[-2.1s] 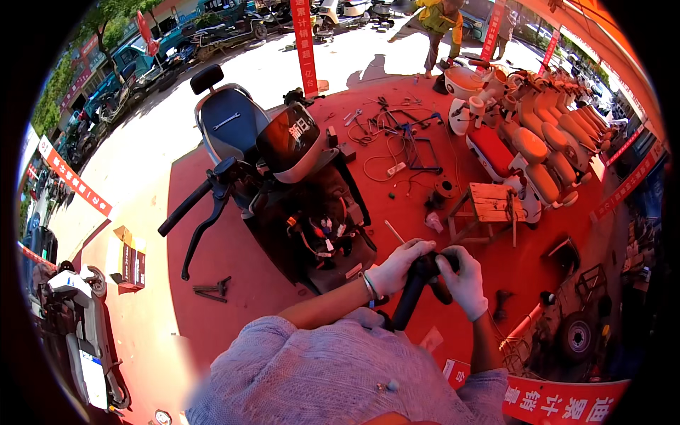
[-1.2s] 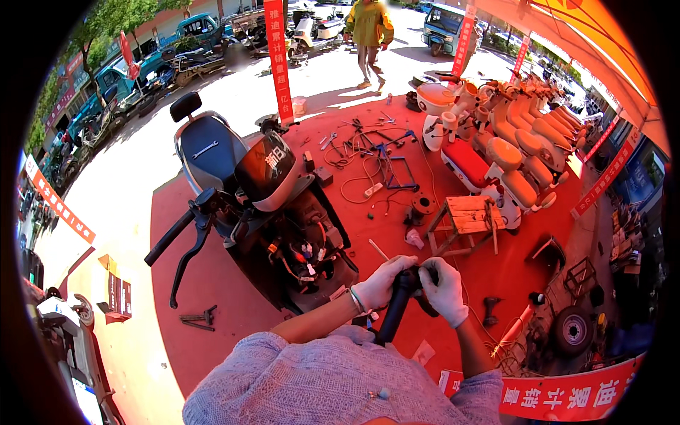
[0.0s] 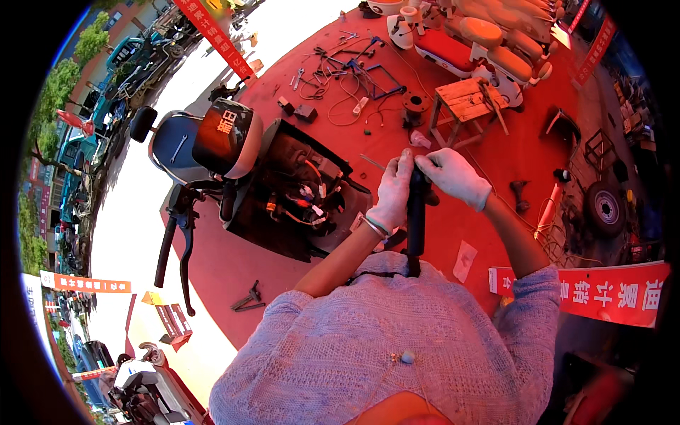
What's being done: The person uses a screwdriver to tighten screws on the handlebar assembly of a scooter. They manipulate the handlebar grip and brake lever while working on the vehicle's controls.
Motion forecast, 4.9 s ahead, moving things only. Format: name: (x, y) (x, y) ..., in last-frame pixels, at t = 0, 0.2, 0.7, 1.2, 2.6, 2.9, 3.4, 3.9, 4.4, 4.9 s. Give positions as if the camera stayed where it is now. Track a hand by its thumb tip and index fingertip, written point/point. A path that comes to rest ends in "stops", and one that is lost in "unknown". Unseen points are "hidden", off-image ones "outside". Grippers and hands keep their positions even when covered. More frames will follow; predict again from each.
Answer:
long screwdriver with dark green handle: (427, 193) (423, 191) (434, 192) (441, 204) (448, 196) (452, 198) (448, 198) (444, 203) (448, 208) (447, 208)
left hand: (404, 148)/(415, 161) (403, 150)/(416, 161) (414, 156)/(416, 165) (427, 160)/(432, 171) (441, 197)/(421, 173) (442, 200)/(421, 174) (439, 197)/(415, 171) (436, 200)/(417, 174) (438, 204)/(421, 180) (440, 205)/(421, 181)
right hand: (417, 159)/(429, 178) (418, 162)/(427, 178) (423, 167)/(429, 185) (435, 170)/(440, 190) (440, 174)/(439, 187) (443, 176)/(440, 186) (439, 177)/(437, 189) (436, 181)/(432, 193) stops

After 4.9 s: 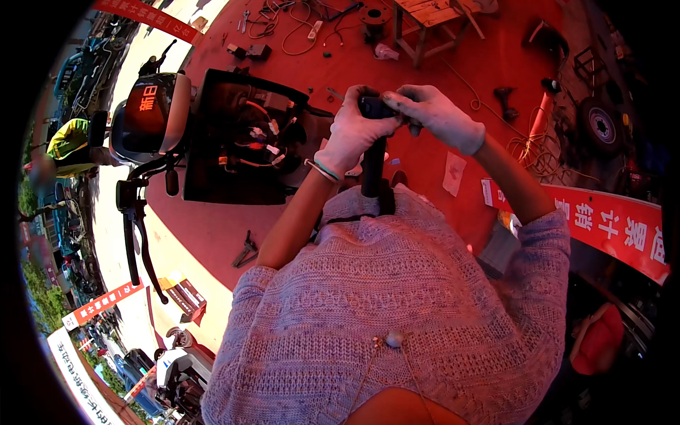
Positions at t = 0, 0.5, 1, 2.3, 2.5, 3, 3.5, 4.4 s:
black throttle grip with switch housing and cable: (374, 138) (373, 137) (361, 131) (284, 252) (233, 291) (163, 301) (140, 294) (161, 302)
long screwdriver with dark green handle: (410, 124) (408, 120) (440, 100) (348, 209) (341, 148) (277, 175) (267, 182) (181, 296)
left hand: (400, 121)/(375, 95) (400, 121)/(375, 94) (377, 108)/(361, 88) (268, 241)/(278, 192) (220, 279)/(216, 245) (167, 295)/(151, 279) (149, 291)/(135, 270) (151, 284)/(154, 265)
right hand: (389, 94)/(391, 110) (390, 96)/(389, 106) (443, 78)/(428, 88) (366, 225)/(370, 219) (348, 167)/(355, 172) (280, 189)/(287, 194) (268, 192)/(276, 199) (195, 324)/(177, 315)

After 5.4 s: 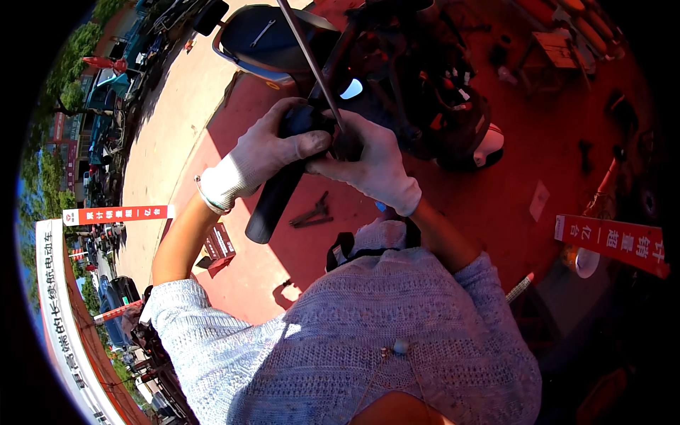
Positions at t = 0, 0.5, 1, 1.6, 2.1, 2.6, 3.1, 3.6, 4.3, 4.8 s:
black throttle grip with switch housing and cable: (287, 170) (277, 154) (286, 129) (311, 117) (310, 114) (323, 97) (322, 103) (313, 100) (313, 72) (314, 71)
long screwdriver with dark green handle: (336, 117) (368, 109) (381, 93) (390, 92) (384, 75) (387, 61) (389, 55) (381, 57) (365, 62) (363, 66)
left hand: (324, 137)/(306, 105) (284, 84)/(310, 100) (318, 96)/(326, 63) (329, 83)/(347, 31) (303, 66)/(313, 61) (321, 42)/(328, 34) (321, 52)/(329, 44) (318, 52)/(313, 43) (344, 72)/(299, 65) (346, 61)/(308, 64)
right hand: (317, 165)/(319, 118) (332, 142)/(340, 105) (346, 111)/(364, 74) (349, 114)/(369, 77) (353, 94)/(363, 57) (355, 72)/(359, 42) (354, 72)/(361, 38) (341, 81)/(345, 41) (340, 86)/(339, 75) (345, 88)/(342, 87)

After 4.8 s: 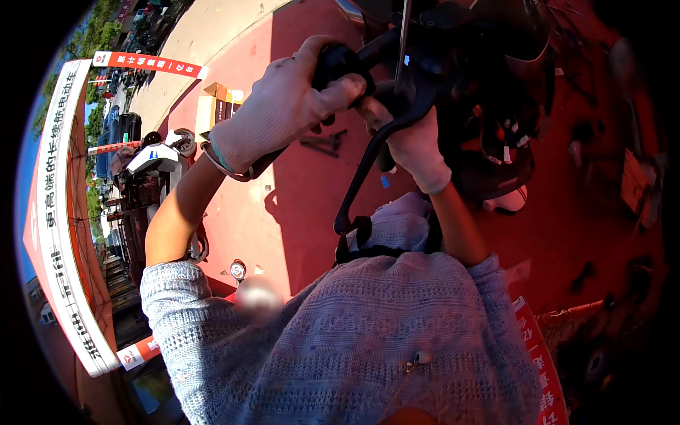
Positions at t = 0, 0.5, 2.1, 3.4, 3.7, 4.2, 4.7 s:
black throttle grip with switch housing and cable: (334, 70) (334, 77) (351, 58) (356, 42) (376, 37) stops
long screwdriver with dark green handle: (397, 87) (400, 97) (480, 202) (542, 245) (557, 187) (515, 109) (522, 106)
left hand: (366, 85)/(337, 54) (365, 98)/(333, 46) (382, 92)/(336, 36) (379, 64)/(344, 30) (402, 65)/(359, 34) (403, 65)/(358, 37) (401, 70)/(355, 39)
right hand: (358, 105)/(360, 98) (370, 121)/(373, 118) (471, 222)/(479, 213) (535, 241)/(527, 233) (546, 173)/(534, 156) (493, 96)/(471, 83) (495, 93)/(473, 83)

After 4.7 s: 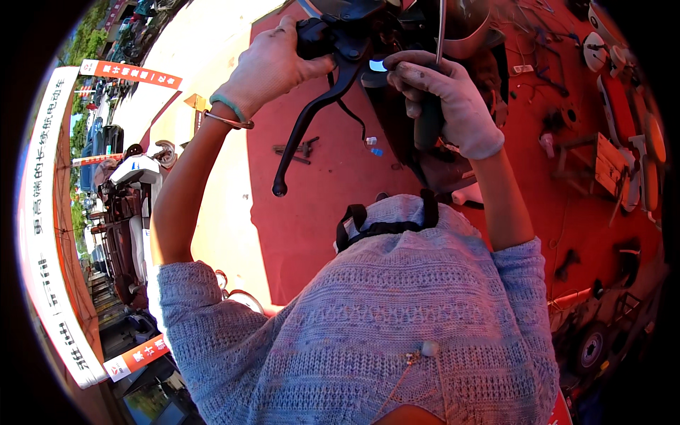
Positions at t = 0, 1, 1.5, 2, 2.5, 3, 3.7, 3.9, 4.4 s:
black throttle grip with switch housing and cable: (311, 40) (318, 38) (320, 39) (319, 37) (320, 35) (320, 43) (323, 38) stops
long screwdriver with dark green handle: (437, 72) (395, 30) (352, 34) (354, 27) (333, 52) (340, 37) (341, 32) (333, 32) (328, 32)
left hand: (331, 63)/(295, 43) (335, 63)/(297, 34) (335, 61)/(307, 23) (336, 57)/(303, 28) (343, 62)/(309, 32) (343, 56)/(327, 19) (337, 57)/(307, 36) (337, 58)/(308, 35) (339, 62)/(309, 34)
right hand: (406, 64)/(388, 61) (357, 30)/(349, 27) (348, 39)/(352, 32) (348, 39)/(346, 33) (351, 48)/(344, 39) (357, 43)/(362, 41) (353, 43)/(359, 41) (352, 38)/(356, 39) (356, 21)/(359, 16)

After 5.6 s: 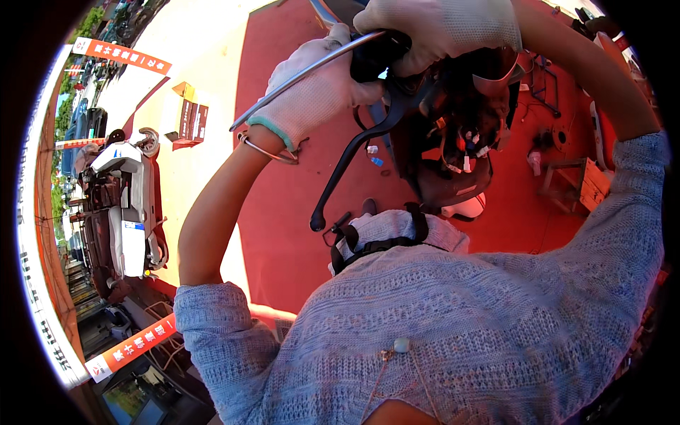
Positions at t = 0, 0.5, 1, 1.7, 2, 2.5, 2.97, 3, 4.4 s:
black throttle grip with switch housing and cable: (368, 62) (365, 63) (358, 54) (351, 46) (342, 46) (333, 48) (355, 51) (355, 49) (363, 52)
long screwdriver with dark green handle: (370, 37) (373, 32) (452, 164) (481, 249) (468, 232) (506, 242) (488, 216) (487, 214) (475, 187)
left hand: (374, 90)/(349, 51) (371, 84)/(347, 47) (378, 78)/(342, 36) (369, 74)/(332, 45) (364, 72)/(328, 41) (357, 71)/(324, 49) (372, 76)/(338, 38) (372, 77)/(337, 40) (377, 80)/(334, 47)
right hand: (408, 63)/(382, 39) (406, 59)/(390, 33) (447, 36)/(447, 29) (483, 235)/(474, 243) (451, 240)/(452, 236) (496, 241)/(488, 239) (469, 230)/(459, 229) (470, 226)/(459, 230) (503, 241)/(503, 206)

